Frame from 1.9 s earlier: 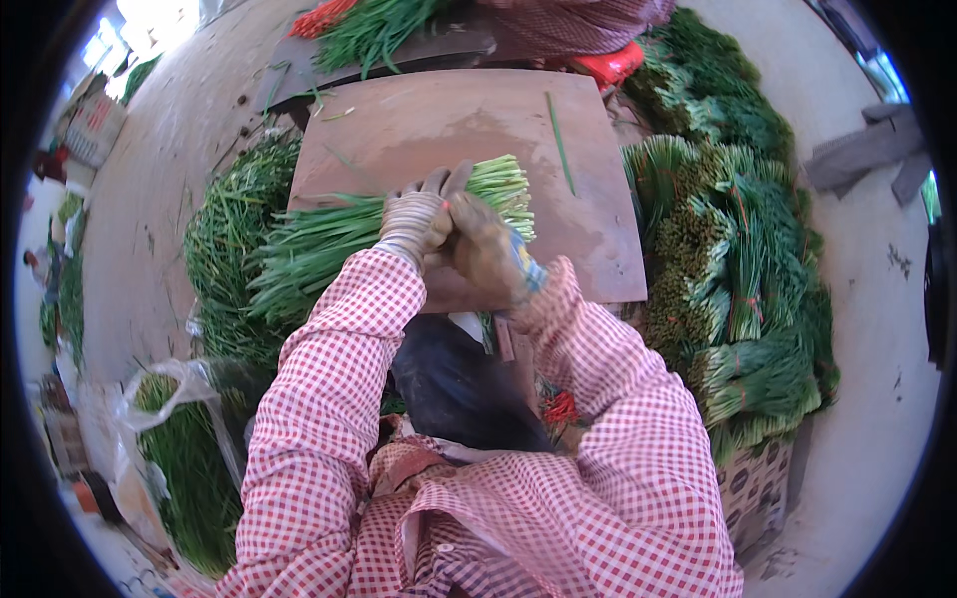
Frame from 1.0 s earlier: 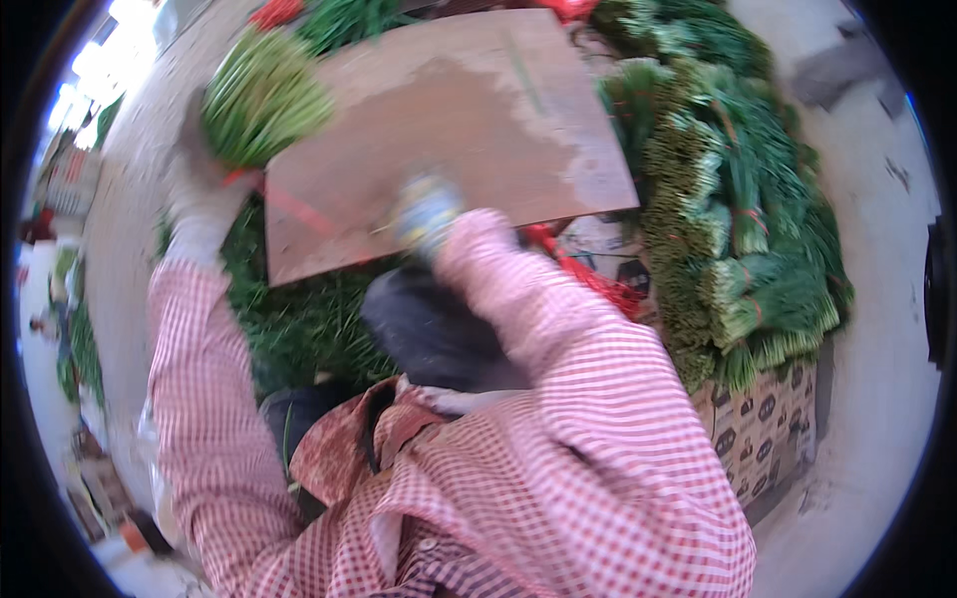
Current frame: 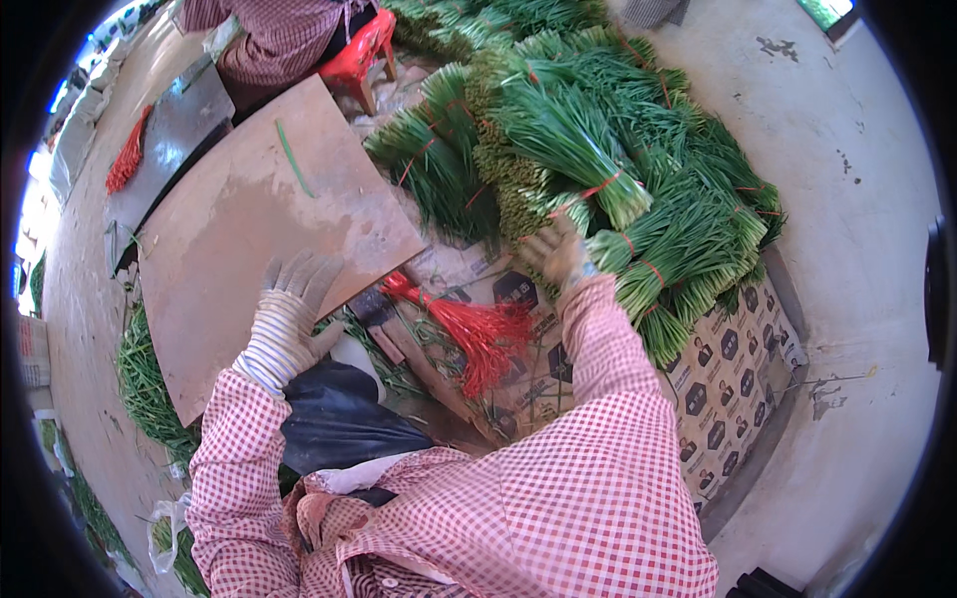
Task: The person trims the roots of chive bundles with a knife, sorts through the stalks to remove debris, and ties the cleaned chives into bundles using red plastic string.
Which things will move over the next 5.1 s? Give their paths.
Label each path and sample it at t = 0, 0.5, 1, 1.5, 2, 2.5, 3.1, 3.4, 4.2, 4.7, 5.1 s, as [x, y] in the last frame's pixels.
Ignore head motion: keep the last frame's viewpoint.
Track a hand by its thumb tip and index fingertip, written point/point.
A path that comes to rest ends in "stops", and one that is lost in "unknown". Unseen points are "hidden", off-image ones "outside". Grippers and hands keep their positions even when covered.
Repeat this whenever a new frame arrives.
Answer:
few chive stalks: hidden hidden hidden [356, 437] [385, 432] [232, 473] [204, 530] [194, 510] [164, 505] [222, 368] [263, 307]
left hand: [335, 328]/[337, 260] [208, 389]/[194, 378] [337, 456]/[335, 454] [332, 422]/[322, 412] [381, 446]/[384, 441] [231, 447]/[239, 435] [195, 487]/[198, 465] [205, 484]/[196, 473] [181, 439]/[195, 417] [225, 346]/[235, 323] [246, 314]/[266, 295]
right hand: [569, 215]/[551, 223] [475, 398]/[474, 399] [478, 359]/[483, 356] [487, 382]/[493, 378] [493, 384]/[499, 382] [356, 353]/[359, 347] [177, 456]/[177, 449] [193, 489]/[166, 471] [222, 437]/[232, 443] [527, 391]/[526, 391] [525, 384]/[527, 381]

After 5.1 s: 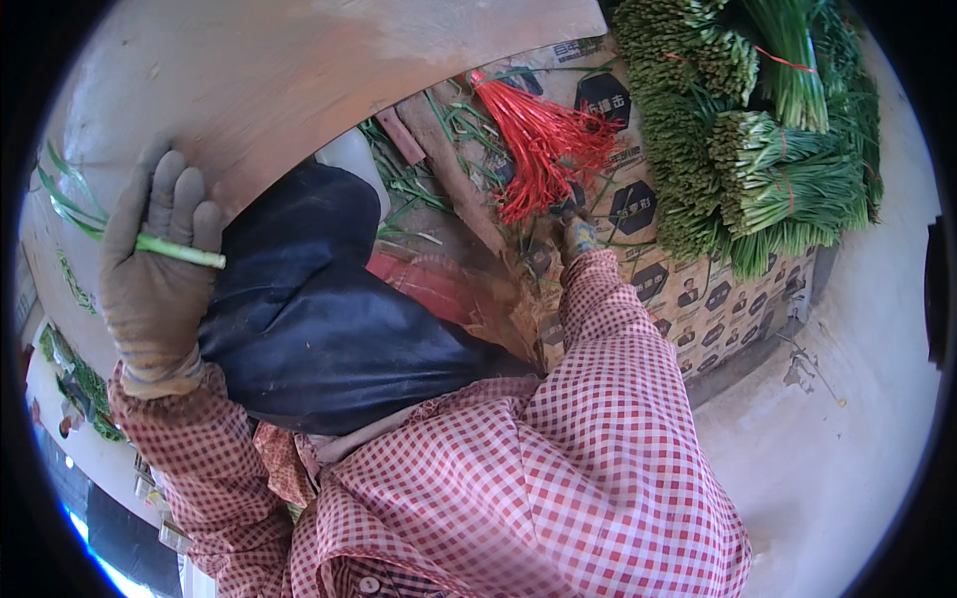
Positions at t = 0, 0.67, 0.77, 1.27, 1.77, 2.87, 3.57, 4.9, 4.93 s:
few chive stalks: [127, 236] [130, 222] [130, 213] [77, 398] [92, 392] [117, 63] [48, 295] stops
red plastic string: hidden hidden hidden [210, 123] hidden [119, 45] hidden hidden hidden
loose bunch of chives: hidden hidden hidden hidden hidden hidden [261, 498] [257, 470] [257, 470]
left hand: [137, 194]/[169, 133] [140, 180]/[173, 135] [150, 163]/[182, 129] [66, 351]/[69, 289] [78, 353]/[80, 278] [293, 228]/[229, 127] [272, 514]/[256, 525] [303, 521]/[302, 520] [299, 517]/[298, 516]
right hand: [569, 213]/[570, 208] [603, 258]/[606, 252] [617, 303]/[621, 296] [180, 0]/outside [76, 225]/[65, 210] unknown

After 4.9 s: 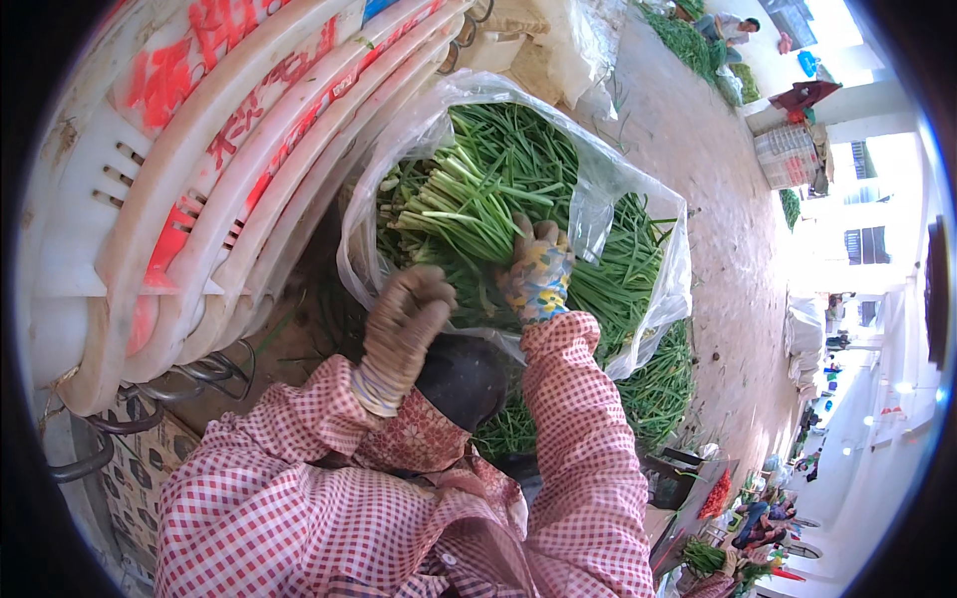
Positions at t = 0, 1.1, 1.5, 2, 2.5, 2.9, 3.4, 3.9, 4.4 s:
loose bunch of chives: [501, 232] [546, 251] [635, 313] [662, 473] [599, 547] [606, 517] [680, 558] [691, 552] [713, 507]
left hand: [439, 307]/[439, 276] [548, 278]/[534, 191] [631, 355]/[640, 301] [475, 316]/[505, 270] [600, 540]/[595, 557] [600, 551]/[609, 533] [649, 568]/[660, 567] [636, 567]/[657, 550] [625, 507]/[646, 488]
right hand: [499, 266]/[518, 215] [581, 311]/[624, 251] [598, 300]/[675, 254] [748, 527]/[762, 507] [551, 583]/[594, 571] [567, 597]/[615, 582] [657, 562]/[675, 550] [698, 551]/[710, 542] [729, 517]/[742, 502]

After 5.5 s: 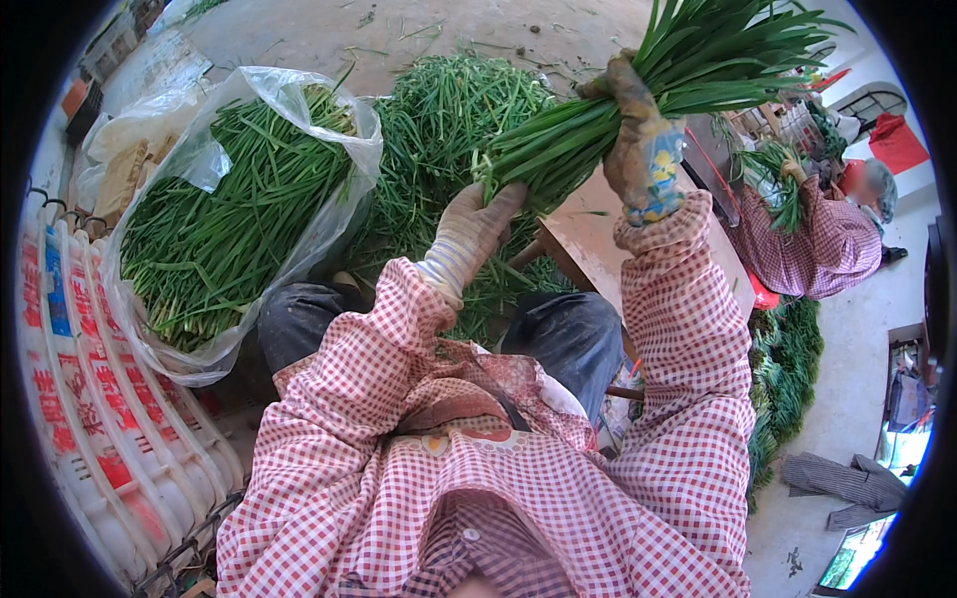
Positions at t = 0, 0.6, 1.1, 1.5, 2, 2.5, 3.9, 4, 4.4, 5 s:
loose bunch of chives: [621, 108] [462, 247] [373, 283] [381, 365] [388, 373] [383, 369] [412, 363] [407, 365] [408, 369] [426, 369]
left hand: [517, 181]/[518, 202] [469, 208]/[496, 243] [366, 282]/[415, 250] [362, 429]/[402, 385] [383, 431]/[412, 386] [388, 430]/[409, 388] [414, 410]/[410, 372] [404, 400]/[410, 372] [400, 393]/[403, 371] [429, 431]/[396, 367]
right hand: [625, 62]/[615, 55] [503, 169]/[482, 153] [409, 396]/[387, 379] [426, 358]/[422, 294] [452, 344]/[432, 323] [497, 293]/[487, 274] [454, 326]/[433, 322] [443, 341]/[433, 338] [459, 303]/[448, 300] [460, 349]/[453, 336]

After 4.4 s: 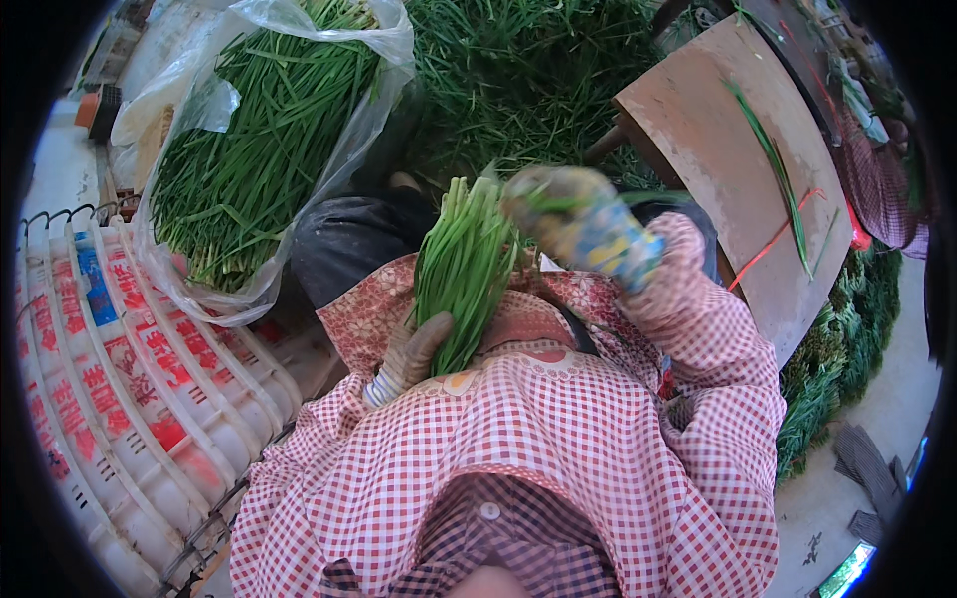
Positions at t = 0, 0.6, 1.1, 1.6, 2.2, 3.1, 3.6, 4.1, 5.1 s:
loose bunch of chives: [461, 284] [483, 283] [472, 283] [440, 277] [431, 279] [434, 276] [437, 275] [437, 277] [414, 282]
left hand: [447, 316]/[457, 285] [486, 353]/[447, 282] [467, 356]/[442, 285] [427, 353]/[438, 295] [432, 356]/[433, 297] [428, 347]/[436, 297] [435, 346]/[432, 289] [435, 348]/[433, 291] [414, 358]/[428, 310]
right hand: [516, 206]/[503, 202] [526, 256]/[519, 240] [538, 169]/[524, 149] [460, 201]/[439, 199] [480, 248]/[471, 199] [474, 220]/[466, 217] [480, 196]/[474, 192] [480, 196]/[475, 187] [470, 244]/[470, 214]

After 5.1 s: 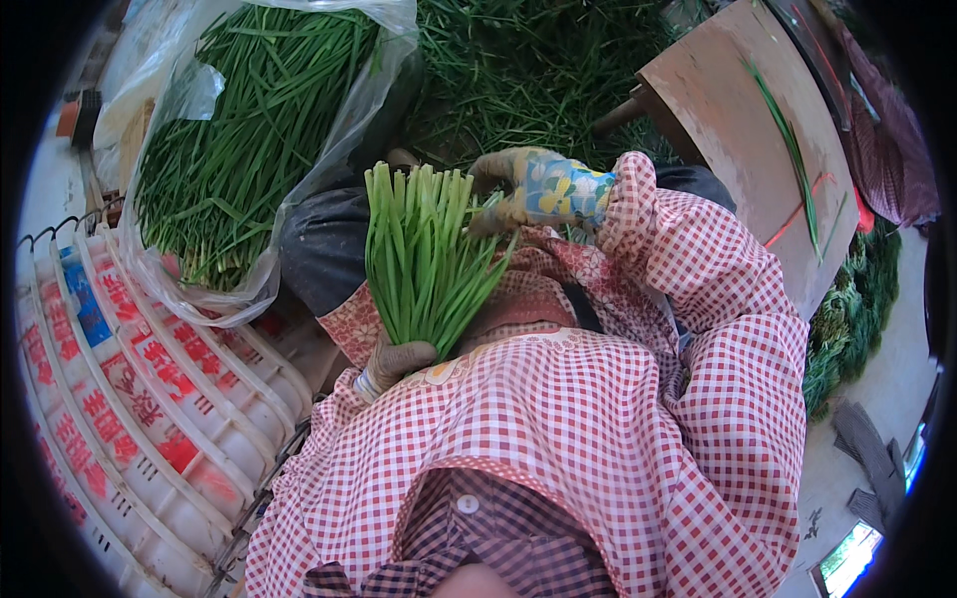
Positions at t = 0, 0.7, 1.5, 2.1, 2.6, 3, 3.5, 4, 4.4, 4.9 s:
loose bunch of chives: [426, 269] [434, 269] [427, 274] [430, 267] [435, 268] [421, 261] [492, 244] [552, 288] [580, 104] [532, 169]
left hand: [432, 351]/[442, 297] [437, 348]/[443, 292] [425, 355]/[436, 301] [430, 351]/[442, 298] [433, 350]/[443, 300] [423, 358]/[431, 298] [462, 293]/[441, 240] [504, 279]/[528, 264] [482, 320]/[480, 291] [458, 162]/[611, 149]
right hand: [488, 228]/[484, 195] [465, 236]/[457, 225] [546, 34]/[550, 23] [544, 132]/[549, 120] [474, 173]/[479, 159] [535, 226]/[509, 154] [545, 185]/[521, 101] [604, 259]/[593, 221] [698, 21]/[711, 13] [513, 268]/[541, 287]

